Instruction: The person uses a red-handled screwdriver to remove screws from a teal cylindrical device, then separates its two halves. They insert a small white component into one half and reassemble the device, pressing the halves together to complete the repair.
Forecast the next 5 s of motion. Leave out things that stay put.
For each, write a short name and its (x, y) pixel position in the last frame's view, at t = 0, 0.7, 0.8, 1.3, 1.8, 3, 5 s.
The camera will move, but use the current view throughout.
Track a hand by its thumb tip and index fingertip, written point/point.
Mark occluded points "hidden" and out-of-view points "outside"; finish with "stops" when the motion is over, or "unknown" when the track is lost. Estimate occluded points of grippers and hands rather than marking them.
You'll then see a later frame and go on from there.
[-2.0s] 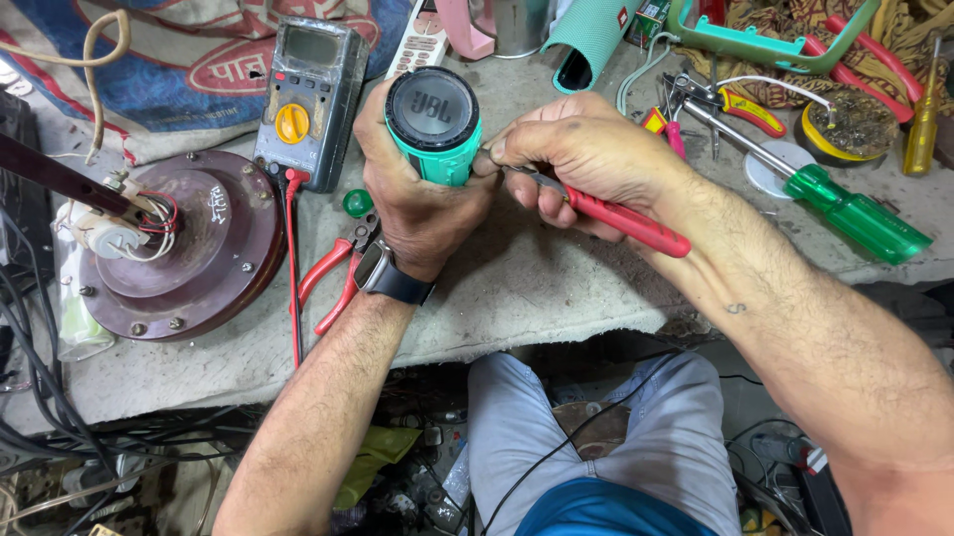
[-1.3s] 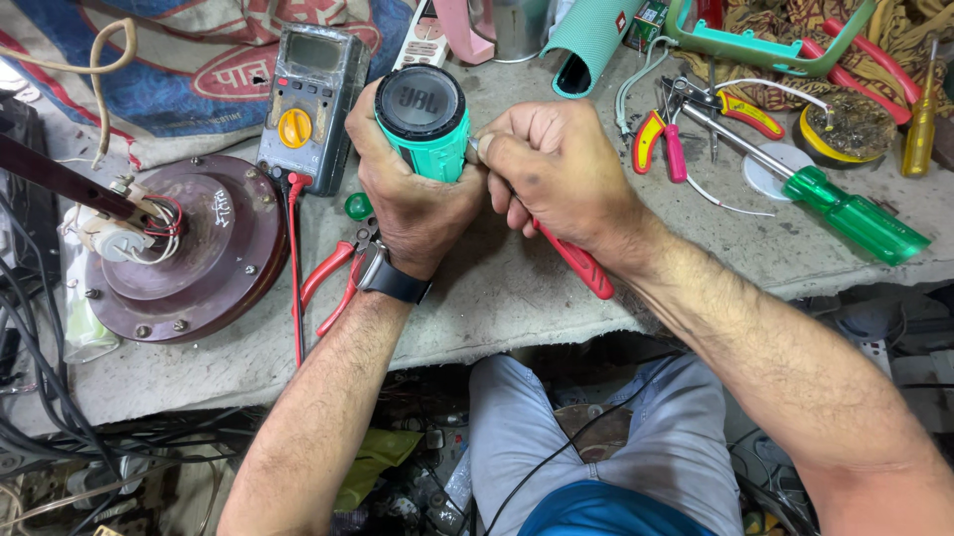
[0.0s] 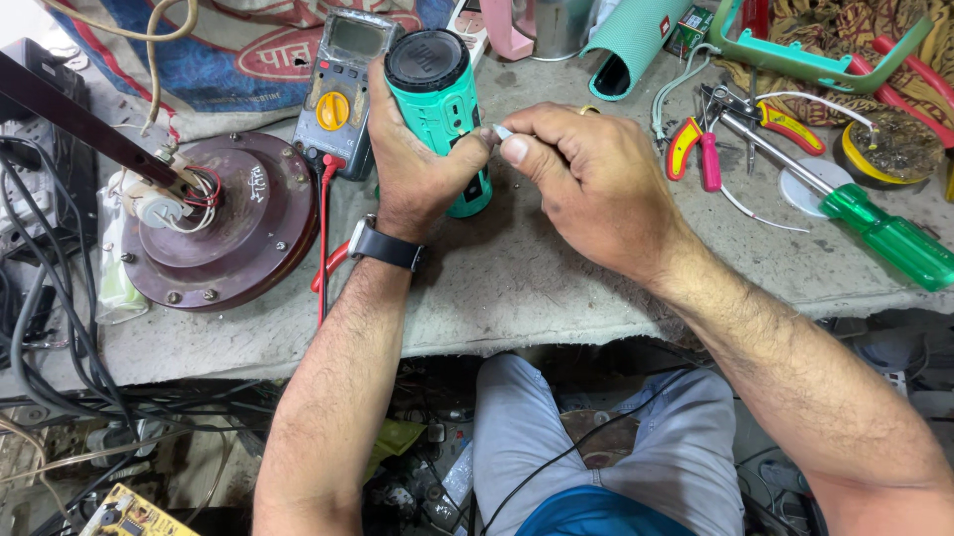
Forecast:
teal cylindrical JBL speaker body: (443, 122) (438, 125) (440, 124) (452, 122) (451, 123) (468, 126) hidden
red-handled flat blade tool: (544, 158) (634, 154) (629, 151) (568, 156) (544, 159) (622, 172) hidden
left hand: (488, 127)/(427, 56) (478, 133)/(416, 63) (484, 130)/(422, 61) (492, 134)/(435, 60) (493, 133)/(431, 65) (518, 130)/(437, 73) unknown
right hand: (511, 145)/(502, 132) (621, 98)/(608, 95) (626, 96)/(608, 101) (533, 138)/(528, 143) (500, 139)/(506, 139) (540, 175)/(548, 161) unknown

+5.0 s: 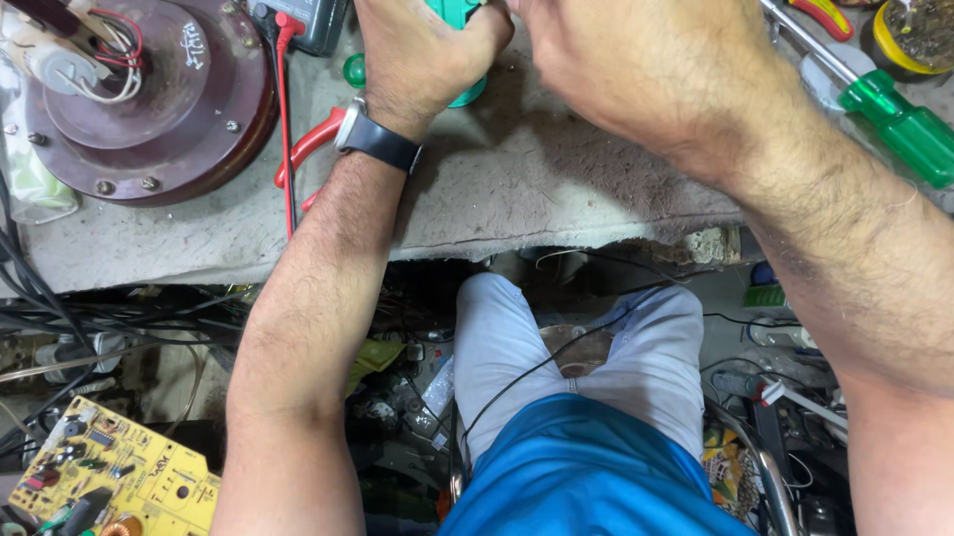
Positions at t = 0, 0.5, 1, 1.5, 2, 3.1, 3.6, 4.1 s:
teal cylindrical JBL speaker body: hidden (446, 7) outside outside outside outside outside outside
teal speaker cover half with button panel: hidden (467, 29) outside outside outside hidden hidden hidden
red-handled flat blade tool: hidden (772, 30) (789, 75) stops
small silvery-white component: hidden (631, 68) (618, 7) outside outside hidden outside outside

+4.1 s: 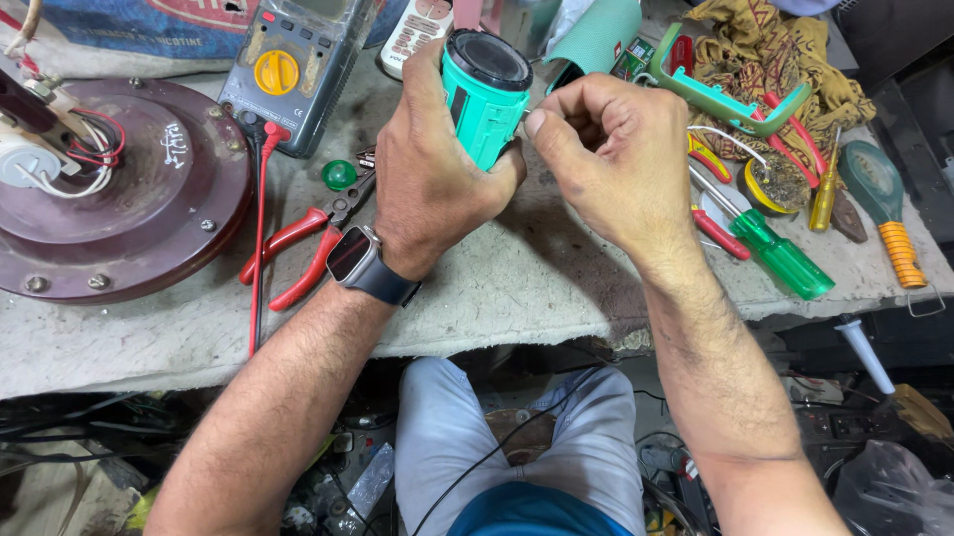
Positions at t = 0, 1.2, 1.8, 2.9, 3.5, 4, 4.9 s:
teal cylindrical JBL speaker body: (483, 116) (480, 119) (490, 128) (465, 131) (486, 130) (488, 130) (494, 130)
small silvery-white component: (526, 115) (532, 125) (532, 135) hidden hidden hidden hidden
left hand: (512, 137)/(448, 37) (504, 140)/(445, 40) (529, 149)/(460, 50) (519, 134)/(460, 54) (536, 145)/(473, 49) (536, 149)/(476, 48) (521, 155)/(469, 54)
right hand: (538, 118)/(547, 122) (549, 129)/(544, 131) (542, 136)/(543, 143) (532, 136)/(542, 127) (540, 132)/(540, 133) (543, 133)/(547, 145) (536, 147)/(551, 153)

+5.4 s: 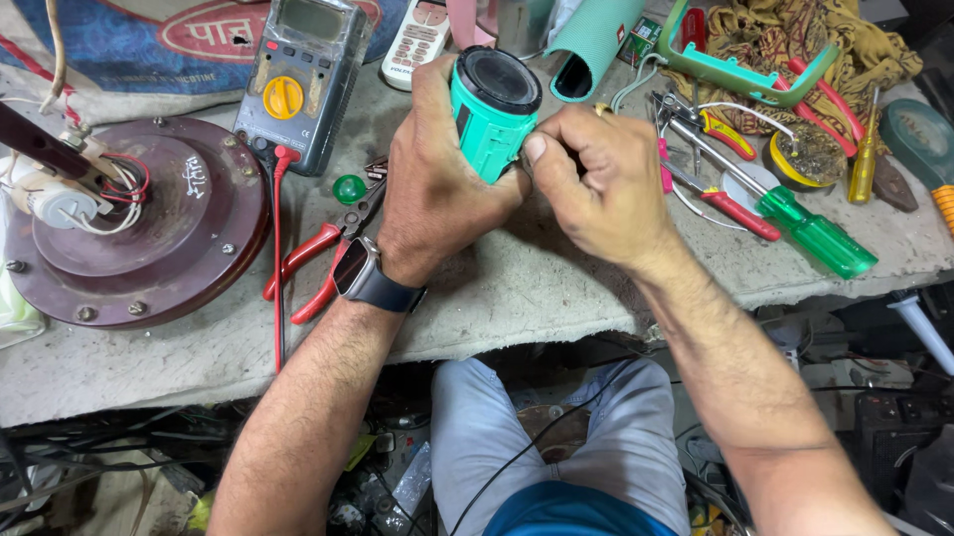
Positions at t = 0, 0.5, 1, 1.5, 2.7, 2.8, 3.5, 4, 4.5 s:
teal cylindrical JBL speaker body: (490, 128) (495, 127) (490, 125) (494, 148) (490, 155) (488, 158) (526, 187) (494, 172) (494, 172)
teal speaker cover half with button panel: hidden hidden (513, 154) (513, 173) (573, 218) (571, 221) (564, 262) (575, 246) (590, 236)
left hand: (524, 153)/(467, 64) (523, 148)/(467, 53) (527, 164)/(467, 53) (514, 164)/(503, 118) (540, 195)/(492, 124) (541, 195)/(494, 116) (569, 225)/(551, 158) (589, 297)/(592, 202) (591, 253)/(579, 212)
right hand: (535, 145)/(542, 158) (539, 141)/(543, 152) (545, 134)/(546, 152) (560, 138)/(560, 161) (636, 253)/(652, 217) (632, 257)/(655, 183) (616, 266)/(622, 231) (610, 238)/(624, 209) (637, 241)/(644, 220)

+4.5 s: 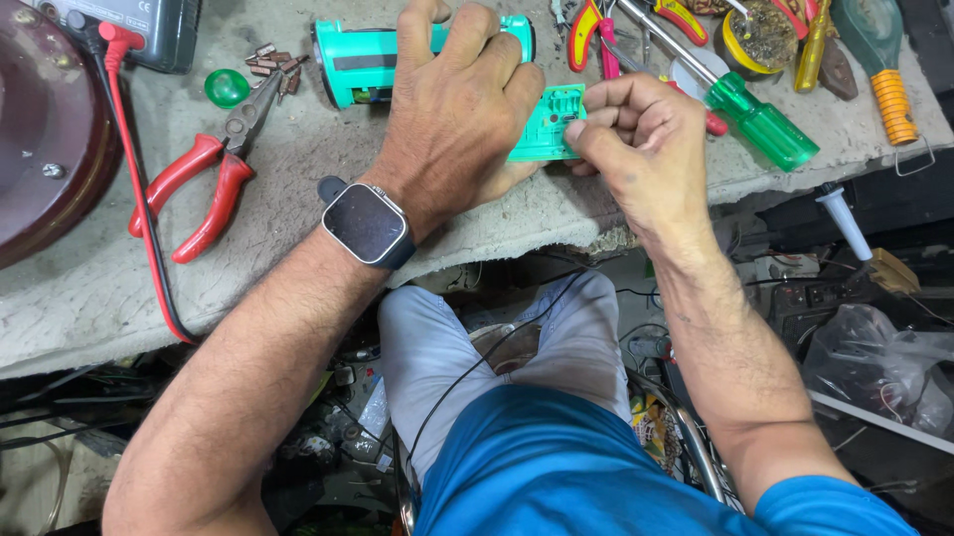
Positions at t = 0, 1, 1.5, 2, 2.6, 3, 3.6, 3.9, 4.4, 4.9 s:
teal speaker cover half with button panel: (525, 125) (523, 130) (522, 133) (531, 127) (543, 132) (546, 136) (539, 156) (529, 154) (525, 159) (530, 141)
small silvery-white component: hidden hidden hidden hidden (607, 119) (558, 116) hidden hidden hidden hidden
left hand: (526, 144)/(511, 94) (502, 110)/(492, 98) (530, 158)/(503, 100) (546, 154)/(513, 101) (552, 183)/(515, 95) (544, 175)/(504, 98) (527, 157)/(499, 105) (517, 161)/(512, 107) (516, 138)/(514, 109) (528, 176)/(493, 106)
right hand: (575, 130)/(583, 105) (563, 132)/(569, 106) (567, 134)/(565, 114) (584, 125)/(587, 114) (610, 125)/(615, 111) (573, 124)/(568, 101) (557, 126)/(563, 93) (542, 130)/(526, 100) (536, 128)/(532, 102) (563, 143)/(574, 99)

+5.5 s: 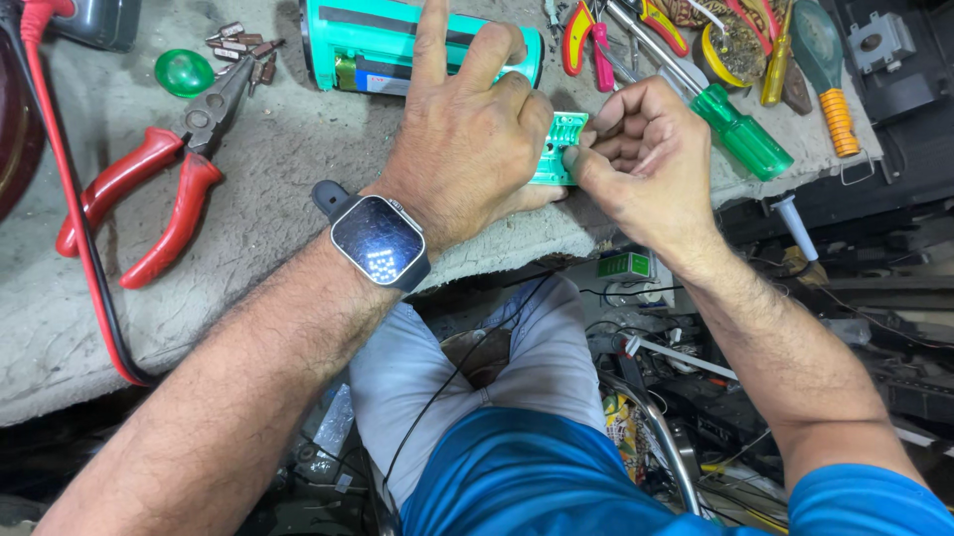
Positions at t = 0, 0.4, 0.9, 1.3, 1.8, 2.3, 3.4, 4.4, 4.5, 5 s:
teal cylindrical JBL speaker body: (417, 51) (417, 51) (417, 51) (417, 51) (443, 72) (453, 71) (428, 29) (418, 7) (420, 9) (415, 16)
teal speaker cover half with button panel: (549, 149) (547, 152) (542, 149) (551, 156) (558, 160) (543, 120) (458, 2) outside outside outside
left hand: (545, 197)/(517, 119) (536, 203)/(517, 123) (572, 200)/(543, 110) (595, 210)/(584, 115) (557, 111)/(511, 55) (629, 46)/(542, 51) outside outside outside outside
right hand: (573, 153)/(603, 119) (570, 153)/(610, 114) (606, 180)/(628, 102) (584, 192)/(610, 116) (600, 175)/(613, 125) (616, 49)/(592, 72) (505, 52)/outside (480, 46)/outside (480, 44)/outside (478, 58)/outside

